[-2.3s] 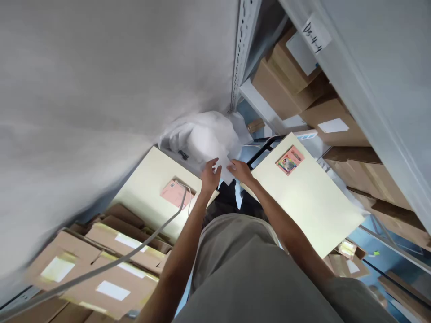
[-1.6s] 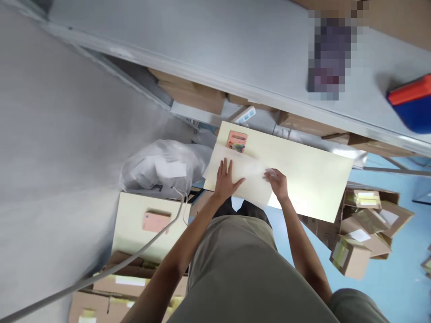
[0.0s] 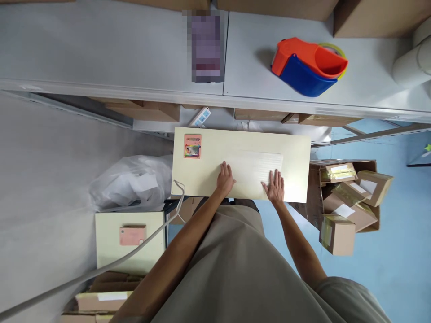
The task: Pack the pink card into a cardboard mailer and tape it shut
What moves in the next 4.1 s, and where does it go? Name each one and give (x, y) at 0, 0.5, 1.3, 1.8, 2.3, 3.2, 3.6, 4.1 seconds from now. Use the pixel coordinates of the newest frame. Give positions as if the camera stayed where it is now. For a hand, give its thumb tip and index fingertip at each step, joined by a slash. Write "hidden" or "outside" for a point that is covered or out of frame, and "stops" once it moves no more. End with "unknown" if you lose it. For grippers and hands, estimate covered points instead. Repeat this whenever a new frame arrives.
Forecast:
pink card pack: (193, 146) (193, 146) (195, 148) (230, 156) (261, 166) (256, 165) (256, 166) (257, 162)
left hand: (237, 180)/(230, 164) (222, 171)/(217, 160) (188, 157)/(189, 159) (223, 168)/(222, 167) (253, 175)/(254, 174) (250, 175)/(249, 174) (248, 176)/(249, 174) (253, 172)/(248, 172)
right hand: (263, 182)/(271, 172) (227, 174)/(234, 161) (197, 168)/(197, 160) (234, 171)/(235, 171) (266, 176)/(264, 180) (275, 174)/(277, 172) (267, 175)/(268, 170) (251, 176)/(255, 163)

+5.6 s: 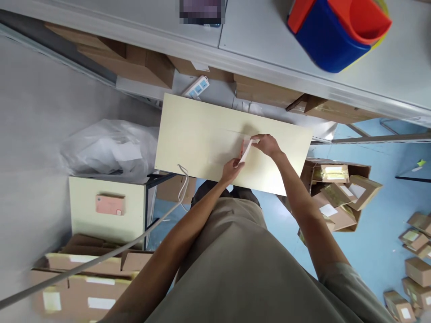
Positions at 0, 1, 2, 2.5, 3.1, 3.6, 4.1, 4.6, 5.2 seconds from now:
pink card pack: (246, 149) (231, 149) (208, 136) (174, 118) (175, 121) stops
thin white foam wrap sheet: (237, 148) (226, 148) (205, 135) (172, 117) (170, 122) stops
large flattened cardboard box: (81, 297) (81, 297) (81, 297) (81, 297) (81, 297) (81, 297) (81, 297) outside outside
left hand: (243, 163)/(242, 163) (219, 157)/(213, 155) (200, 143)/(202, 134) (170, 129)/(172, 119) (163, 159)/(167, 148) (145, 200)/(142, 192) (138, 273)/(132, 269) (138, 289)/(116, 295) outside
right hand: (253, 144)/(250, 140) (238, 145)/(242, 136) (215, 147)/(217, 144) (185, 128)/(187, 123) (197, 154)/(195, 148) (185, 187)/(181, 178) (175, 247)/(166, 241) (153, 276)/(155, 267) (131, 294)/(138, 285)

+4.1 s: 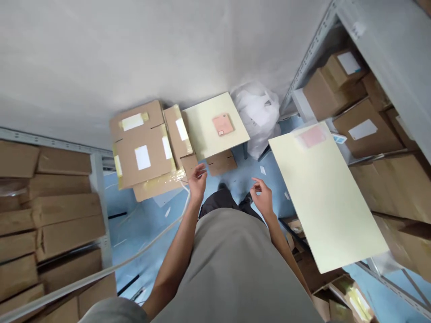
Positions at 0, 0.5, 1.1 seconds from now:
left hand: (205, 173)/(203, 165) (165, 178)/(156, 164) (132, 175)/(135, 157)
right hand: (253, 189)/(250, 180) (198, 185)/(203, 181) (177, 177)/(183, 177)

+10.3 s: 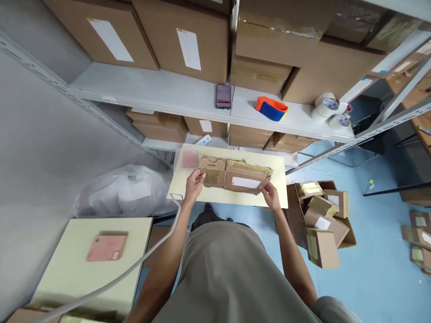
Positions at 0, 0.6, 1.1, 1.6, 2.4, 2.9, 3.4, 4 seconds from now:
left hand: (207, 174)/(204, 171) (208, 165)/(210, 163) (210, 164)/(214, 164) (223, 164)/(221, 164) (225, 177)/(215, 159) (220, 171)/(220, 168) (221, 168)/(221, 168) (225, 149)/(226, 148)
right hand: (259, 186)/(259, 184) (244, 182)/(244, 178) (245, 170)/(242, 170) (250, 167)/(251, 173) (246, 175)/(246, 173) (249, 173)/(251, 165) (249, 173)/(247, 170) (257, 149)/(260, 140)

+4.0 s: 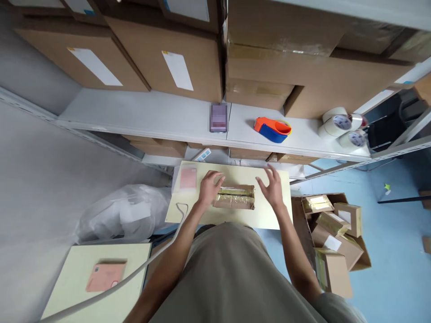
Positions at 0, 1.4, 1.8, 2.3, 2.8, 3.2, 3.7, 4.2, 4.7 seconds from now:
orange and blue tape dispenser: (273, 130) (243, 187) (244, 194) (243, 196) (249, 199) (230, 196) (232, 197) (252, 197) (254, 200)
left hand: (223, 177)/(225, 175) (224, 181)/(227, 179) (229, 185)/(231, 185) (229, 184)/(229, 189) (209, 187)/(209, 191) (214, 189)/(214, 195) (219, 200)/(219, 185) (223, 200)/(224, 187) (227, 194)/(224, 192)
right hand: (258, 177)/(261, 166) (242, 200)/(248, 188) (244, 205)/(250, 193) (240, 200)/(250, 198) (242, 198)/(260, 203) (221, 195)/(241, 199) (223, 197)/(243, 201) (243, 199)/(260, 201) (250, 199)/(259, 197)

